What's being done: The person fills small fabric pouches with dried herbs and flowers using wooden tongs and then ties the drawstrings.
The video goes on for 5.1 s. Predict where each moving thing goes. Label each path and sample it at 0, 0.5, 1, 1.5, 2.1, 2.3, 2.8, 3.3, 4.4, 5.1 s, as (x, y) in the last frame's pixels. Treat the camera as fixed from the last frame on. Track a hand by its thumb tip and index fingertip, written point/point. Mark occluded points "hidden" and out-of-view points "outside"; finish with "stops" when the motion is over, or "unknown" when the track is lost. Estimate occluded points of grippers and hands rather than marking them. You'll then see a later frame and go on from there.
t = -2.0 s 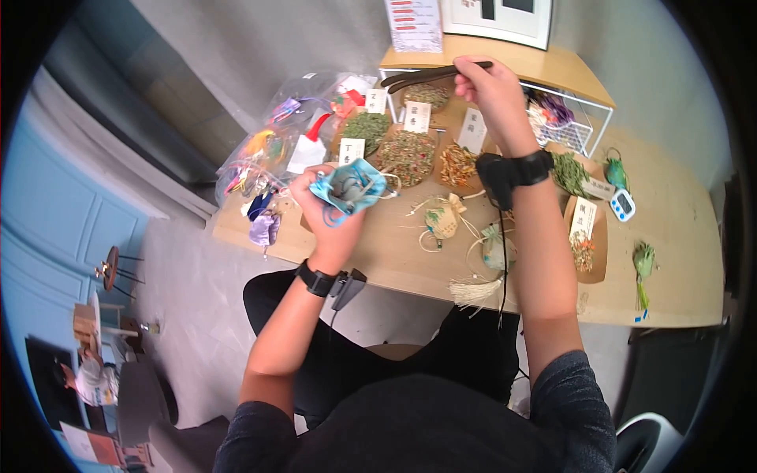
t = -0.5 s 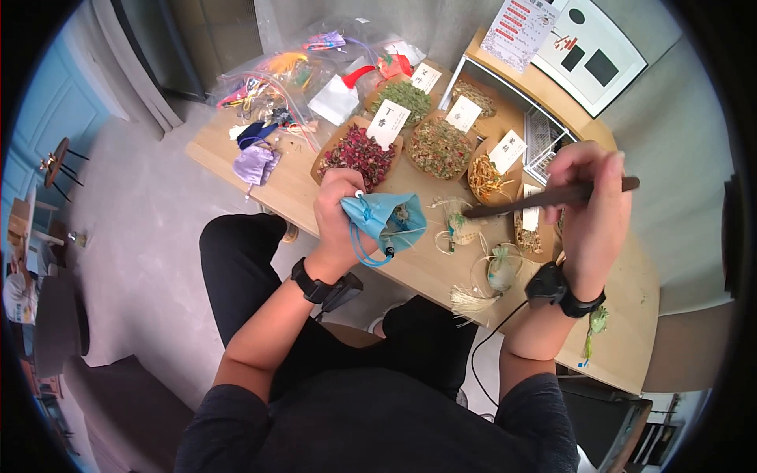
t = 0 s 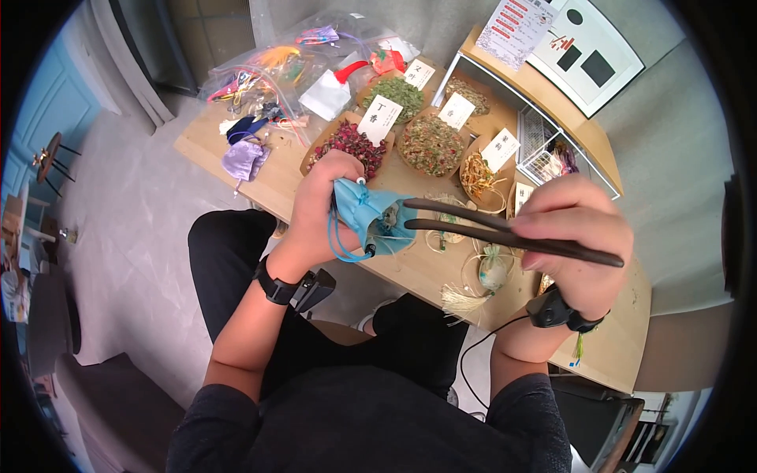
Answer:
dark wooden tongs: (511, 233) (472, 248) (501, 249) (509, 255) (489, 253) (510, 250) (491, 247) (526, 138) (465, 157) (473, 155)
blue drawstring pouch: (371, 218) (379, 222) (380, 221) (386, 219) (383, 216) (383, 213) (385, 212) (374, 175) (444, 155) (419, 141)
left hand: (375, 216)/(357, 176) (380, 228)/(357, 187) (367, 222)/(340, 187) (371, 221)/(346, 186) (369, 220)/(346, 188) (373, 218)/(348, 188) (374, 220)/(351, 189) (363, 194)/(351, 167) (392, 138)/(403, 144) (370, 140)/(383, 140)
right hand: (517, 269)/(518, 224) (455, 267)/(459, 233) (473, 273)/(490, 228) (474, 281)/(494, 237) (472, 272)/(480, 246) (489, 271)/(500, 241) (466, 259)/(480, 234) (518, 145)/(519, 132) (432, 180)/(440, 173) (428, 184)/(427, 147)

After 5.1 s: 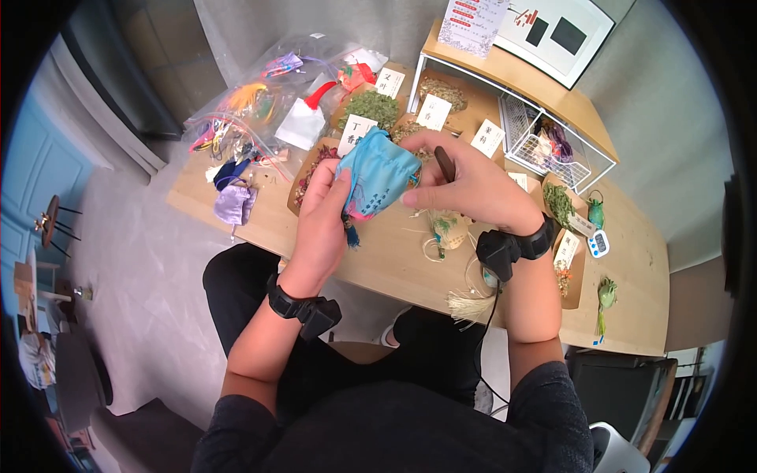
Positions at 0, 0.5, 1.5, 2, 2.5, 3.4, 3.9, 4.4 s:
dark wooden tongs: (446, 166) (426, 206) (477, 164) (457, 185) (467, 225) (458, 263) (466, 267) (456, 265)
blue drawstring pouch: (377, 174) (377, 197) (410, 172) (407, 240) (392, 228) stops
yellow drawstring pouch: (448, 228) (448, 228) (448, 228) (448, 228) (442, 241) (443, 247) (445, 248) (442, 241)
left hand: (342, 170)/(357, 167) (359, 181)/(363, 187) (338, 182)/(342, 153) (409, 251)/(407, 229) (431, 248)/(424, 224) (419, 251)/(422, 245) (425, 263)/(426, 250) (432, 265)/(424, 262)
right hand: (404, 206)/(399, 167) (397, 244)/(421, 240) (433, 170)/(446, 159) (435, 203)/(442, 190) (454, 242)/(457, 217) (455, 255)/(455, 247) (463, 272)/(465, 263) (453, 267)/(464, 266)

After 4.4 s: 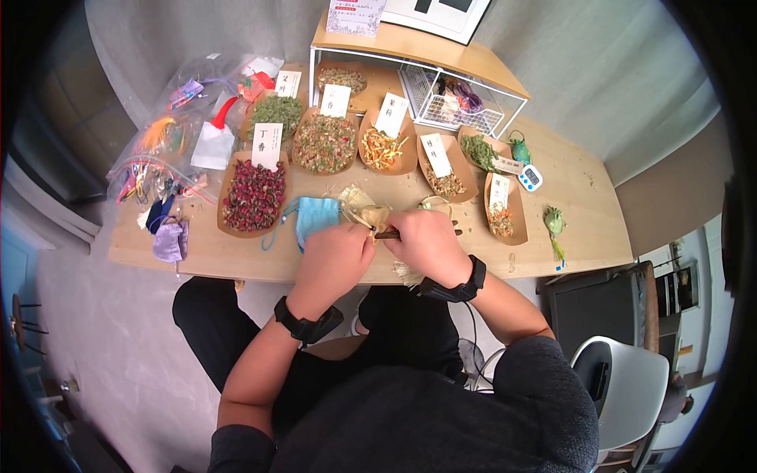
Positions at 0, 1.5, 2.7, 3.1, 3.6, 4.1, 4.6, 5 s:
dark wooden tongs: (390, 234) (380, 222) (398, 154) (362, 209) (390, 184) (406, 186) (386, 174) (387, 207)
yellow drawstring pouch: (368, 215) (361, 220) (371, 219) (368, 180) (342, 189) (383, 174) (344, 156) (341, 182)
left hand: (367, 241)/(359, 240) (355, 234)/(356, 220) (380, 242)/(350, 194) (372, 218)/(338, 184) (359, 220)/(339, 189) (345, 209)/(358, 200) (359, 217)/(332, 171) (365, 226)/(334, 176)
right hand: (388, 237)/(399, 233) (388, 223)/(388, 209) (376, 179)/(372, 166) (366, 219)/(362, 202) (372, 206)/(365, 188) (393, 213)/(387, 193) (364, 194)/(363, 184) (366, 219)/(359, 204)

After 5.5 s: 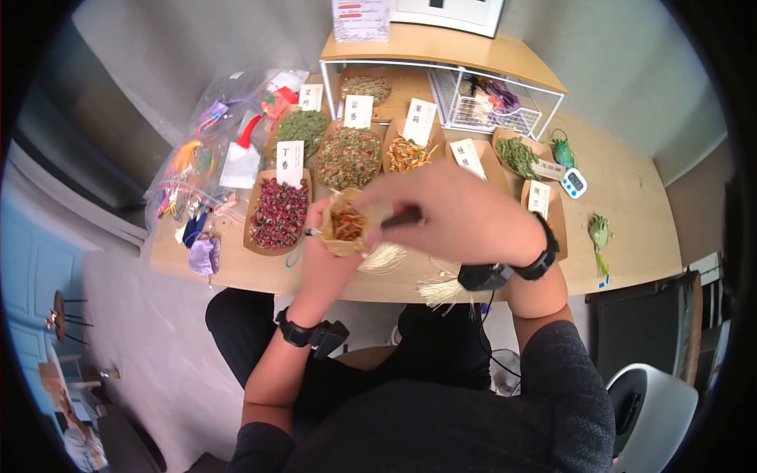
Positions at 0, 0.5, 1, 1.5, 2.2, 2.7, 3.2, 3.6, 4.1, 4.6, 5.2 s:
dark wooden tongs: (405, 218) (505, 101) (515, 69) (516, 64) (522, 66) (520, 67) (518, 63) (517, 62) (531, 71) (515, 63) (499, 100)
yellow drawstring pouch: (347, 222) (401, 144) (413, 153) (407, 146) (413, 151) (415, 152) (423, 138) (413, 155) (415, 149) (413, 137) (403, 128)
left hand: (373, 244)/(341, 200) (383, 159)/(384, 133) (389, 142)/(396, 128) (382, 139)/(379, 131) (414, 123)/(407, 117) (416, 123)/(408, 118) (421, 110)/(414, 101) (409, 126)/(409, 119) (411, 115)/(413, 105) (404, 110)/(407, 102) (392, 98)/(398, 93)
right hand: (377, 232)/(370, 214) (494, 112)/(497, 101) (510, 79)/(508, 86) (513, 68)/(500, 87) (525, 71)/(510, 88) (520, 72)/(508, 90) (510, 87)/(512, 88) (507, 82)/(509, 79) (529, 78)/(520, 94) (507, 93)/(508, 87) (503, 94)/(504, 89)

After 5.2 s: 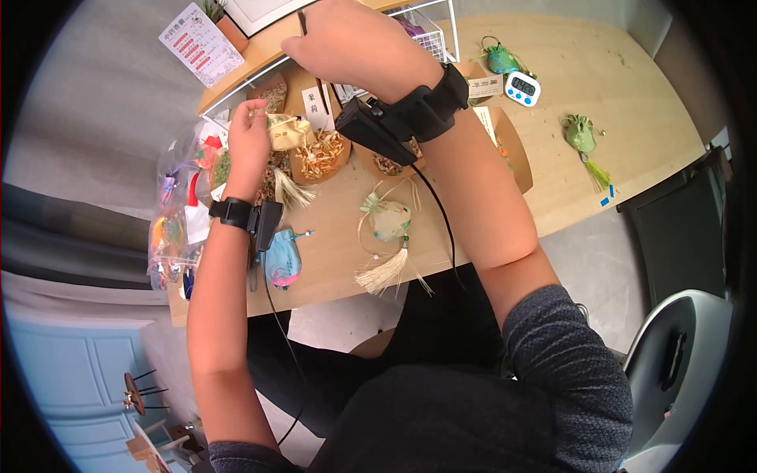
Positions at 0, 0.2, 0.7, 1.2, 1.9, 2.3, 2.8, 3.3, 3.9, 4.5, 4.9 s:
dark wooden tongs: (312, 65) (309, 66) (219, 70) (204, 105) (273, 81) (288, 84) (283, 84) (277, 88) (289, 91) (293, 93) (290, 88)
yellow drawstring pouch: (289, 131) (273, 133) (211, 177) (211, 153) (256, 132) (277, 136) (264, 131) (257, 128) (276, 132) (281, 135) (280, 137)
left hand: (262, 113)/(267, 104) (244, 118)/(249, 109) (188, 166)/(190, 147) (207, 150)/(212, 158) (236, 141)/(244, 145) (246, 137)/(253, 146) (232, 135)/(237, 139) (227, 137)/(227, 135) (252, 134)/(248, 131) (256, 132)/(252, 133) (259, 133)/(255, 131)
right hand: (310, 56)/(312, 50) (295, 59)/(314, 51) (224, 63)/(227, 57) (199, 117)/(201, 103) (258, 82)/(270, 88) (280, 72)/(290, 84) (279, 67)/(283, 82) (274, 71)/(278, 88) (277, 92)/(289, 107) (283, 86)/(291, 102) (280, 88)/(290, 100)

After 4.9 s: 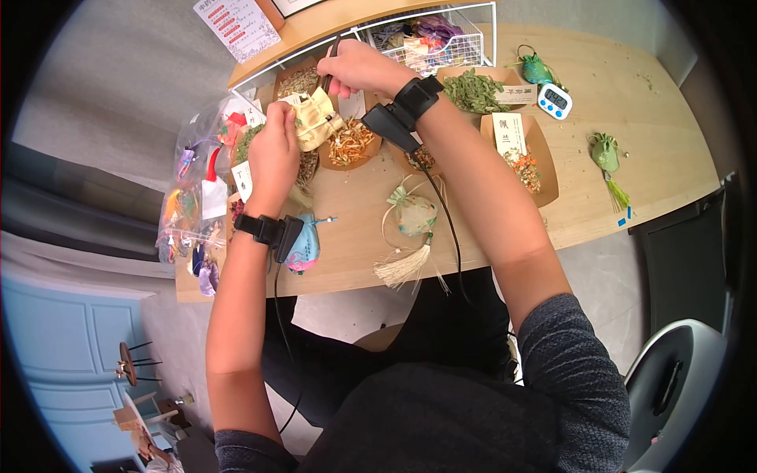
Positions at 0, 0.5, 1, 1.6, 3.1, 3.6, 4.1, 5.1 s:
dark wooden tongs: (329, 71) (330, 80) (337, 70) (343, 68) (327, 78) (269, 108) (249, 181) (244, 228)
yellow drawstring pouch: (313, 119) (314, 118) (314, 124) (300, 132) (275, 138) (246, 161) (286, 213) (272, 234)
left hand: (292, 112)/(288, 110) (290, 109)/(286, 109) (290, 113)/(287, 112) (270, 123)/(268, 121) (242, 143)/(243, 141) (233, 189)/(222, 185) (320, 231)/(273, 176) (303, 233)/(282, 209)
right hand: (318, 69)/(328, 84) (320, 72)/(324, 88) (330, 62)/(339, 77) (339, 48)/(354, 66) (336, 99)/(339, 89) (266, 142)/(271, 140) (253, 194)/(254, 184) (257, 216)/(249, 213)

